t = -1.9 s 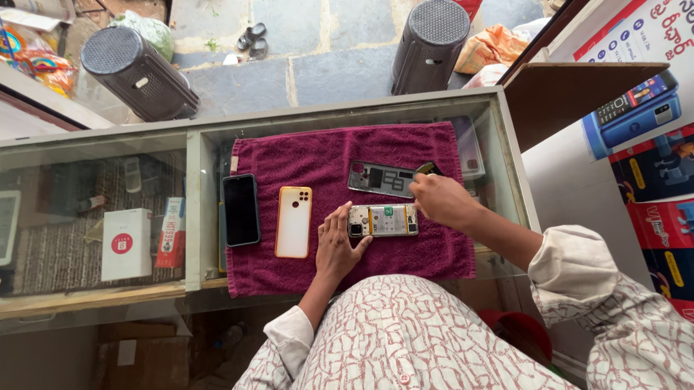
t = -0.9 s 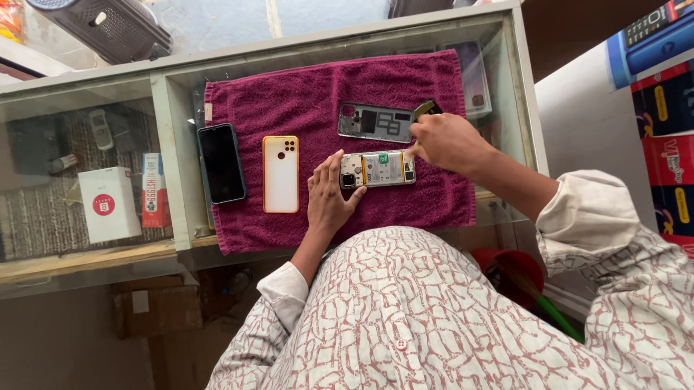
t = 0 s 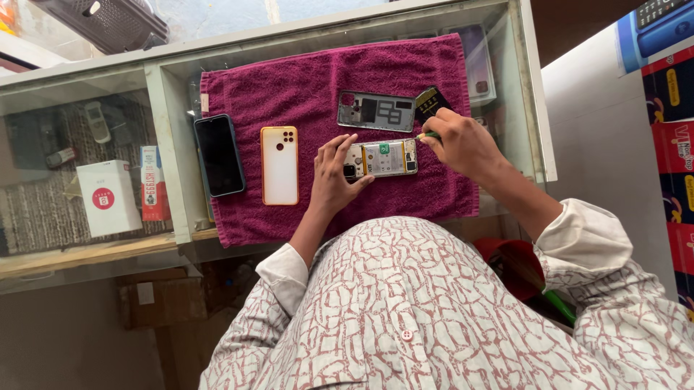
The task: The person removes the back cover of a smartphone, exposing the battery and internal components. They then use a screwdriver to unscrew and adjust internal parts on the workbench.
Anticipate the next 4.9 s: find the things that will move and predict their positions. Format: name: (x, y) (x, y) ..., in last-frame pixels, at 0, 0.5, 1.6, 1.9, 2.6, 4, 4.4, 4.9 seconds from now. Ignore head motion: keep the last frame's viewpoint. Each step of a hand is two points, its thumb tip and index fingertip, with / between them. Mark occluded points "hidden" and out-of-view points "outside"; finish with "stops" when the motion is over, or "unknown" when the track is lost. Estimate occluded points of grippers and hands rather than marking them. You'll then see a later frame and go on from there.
small green and yellow screwdriver: (427, 136) (423, 137) (408, 134) (406, 134) (412, 135) hidden (410, 132) (415, 132)
right hand: (422, 140)/(427, 132) (417, 141)/(428, 134) (411, 136)/(419, 131) (410, 134)/(418, 131) (408, 138)/(420, 129) (408, 131)/(417, 127) (406, 135)/(413, 123) (419, 133)/(416, 129)

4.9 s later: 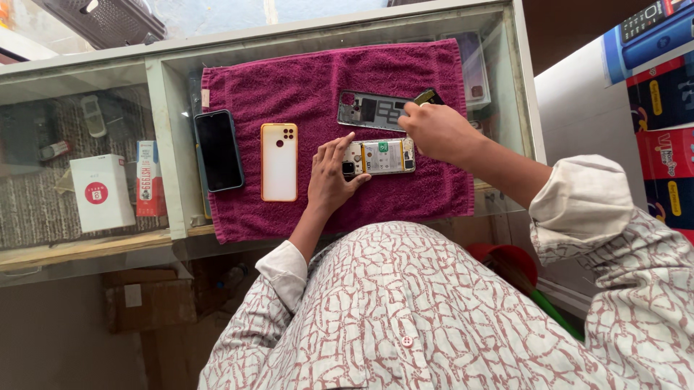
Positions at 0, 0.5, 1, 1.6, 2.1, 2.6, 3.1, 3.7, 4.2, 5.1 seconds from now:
small green and yellow screwdriver: (414, 132) (420, 132) (427, 132) (447, 146) (446, 140) (435, 139) (410, 140) (412, 137) (408, 142) (404, 111)
left hand: (372, 180)/(351, 133) (372, 181)/(350, 132) (374, 169)/(360, 133) (405, 142)/(400, 140) (404, 140)/(395, 138) (392, 114)/(391, 114) (351, 138)/(351, 137) (367, 182)/(349, 138) stops
right hand: (418, 134)/(415, 129) (407, 139)/(416, 128) (426, 135)/(429, 128) (455, 144)/(456, 138) (445, 142)/(443, 132) (423, 144)/(430, 140) (408, 146)/(418, 143) (409, 145)/(416, 138) (408, 151)/(418, 140) (399, 118)/(408, 115)

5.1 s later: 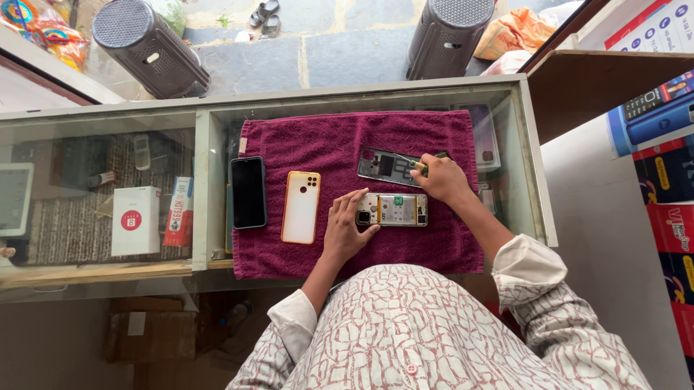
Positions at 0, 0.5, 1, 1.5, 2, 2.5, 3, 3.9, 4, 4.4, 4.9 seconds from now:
opened smartphone with exposed battery: (391, 209) (392, 210) (395, 208) (398, 210) (380, 214) (366, 211) (369, 218) (370, 221) (372, 224) stops
small green and yellow screwdriver: (420, 167) (422, 164) (451, 194) (451, 194) (445, 192) (441, 191) (425, 194) (417, 192) stops
left hand: (378, 230)/(365, 189) (378, 229)/(365, 190) (386, 227)/(381, 185) (395, 234)/(384, 203) (383, 218)/(389, 202) (330, 181)/(380, 174) (340, 184)/(387, 178) (363, 195)/(388, 186) (368, 197)/(392, 189) (370, 193)/(394, 196) (369, 189)/(393, 195)
right hand: (414, 173)/(423, 170) (416, 170)/(424, 168) (453, 193)/(456, 188) (451, 195)/(454, 191) (443, 193)/(441, 188) (437, 192)/(436, 186) (423, 196)/(425, 188) (416, 193)/(420, 188) (413, 193)/(422, 190) (414, 196)/(422, 195) (414, 196)/(419, 189)

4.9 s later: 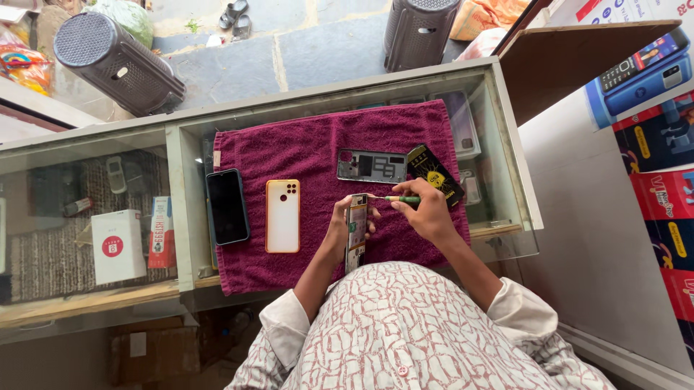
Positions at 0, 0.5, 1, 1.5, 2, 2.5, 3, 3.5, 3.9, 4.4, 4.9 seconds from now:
opened smartphone with exposed battery: (356, 234) (357, 234) (355, 230) (356, 231) (356, 231) (356, 229) (355, 230) (356, 227) (354, 219) (362, 221) (361, 226)
small green and yellow screwdriver: (397, 198) (397, 199) (396, 194) (399, 195) (398, 195) (399, 194) (399, 194) (400, 192) (403, 189) (396, 180) (386, 181)
left hand: (347, 196)/(372, 199) (349, 195)/(372, 201) (346, 191)/(371, 198) (348, 190)/(372, 196) (349, 189)/(373, 197) (348, 189)/(373, 197) (348, 190)/(371, 199) (351, 187)/(373, 195) (335, 177)/(368, 181) (344, 182)/(377, 184) (359, 188)/(381, 190)
right hand: (393, 198)/(397, 190) (393, 199)/(398, 190) (394, 197)/(397, 192) (395, 197)/(398, 183) (397, 195)/(397, 190) (397, 194)/(397, 189) (397, 192)/(397, 191) (396, 190)/(398, 185) (400, 191)/(405, 185) (388, 187)/(386, 182) (375, 187)/(377, 184)

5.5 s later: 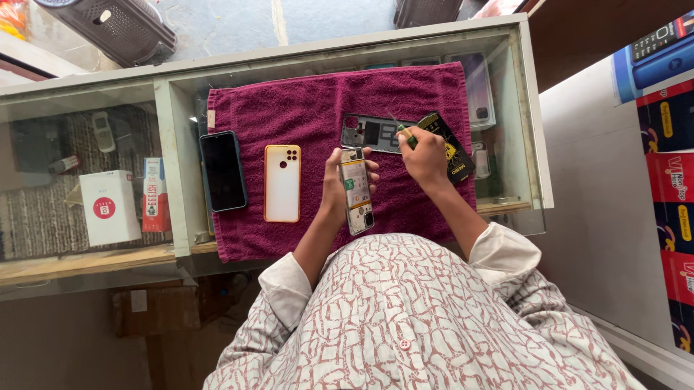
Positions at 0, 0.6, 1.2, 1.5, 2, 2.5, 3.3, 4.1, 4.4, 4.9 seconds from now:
small green and yellow screwdriver: (406, 132) (398, 166) (396, 167) (397, 170) (399, 173) (400, 171) (402, 170) (402, 171) (401, 172) (405, 165)
left hand: (334, 149)/(369, 150) (319, 152)/(365, 154) (333, 156)/(368, 162) (343, 161)/(371, 169) (346, 158)/(373, 173) (349, 156)/(374, 173) (350, 157)/(374, 173) (351, 156)/(374, 173) (349, 155)/(373, 172) (338, 152)/(374, 167)
right hand: (401, 133)/(402, 135) (395, 168)/(397, 161) (392, 166)/(397, 160) (387, 172)/(398, 168) (391, 171)/(400, 172) (400, 167)/(399, 152) (398, 171)/(401, 161) (397, 173)/(400, 169) (398, 170)/(399, 168) (406, 166)/(403, 159)

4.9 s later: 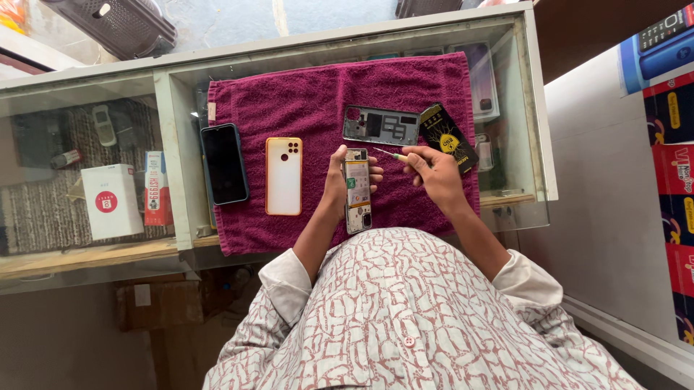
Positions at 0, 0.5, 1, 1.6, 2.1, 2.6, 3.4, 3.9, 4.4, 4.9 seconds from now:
small green and yellow screwdriver: (406, 158) (391, 154) (395, 151) (405, 130) (398, 160) stops
left hand: (338, 146)/(374, 160) (358, 152)/(381, 167) (360, 152)/(382, 162) (328, 145)/(370, 152) (320, 143)/(372, 147) (330, 145)/(375, 152) (335, 146)/(378, 153) (349, 154)/(376, 168) stops
right hand: (407, 159)/(404, 153) (379, 163)/(379, 161) (382, 157)/(385, 162) (400, 131)/(404, 134) (395, 163)/(401, 156) (392, 161)/(399, 154) (393, 161)/(400, 155) (394, 161)/(403, 157) (385, 165)/(399, 162) (391, 166)/(399, 158)

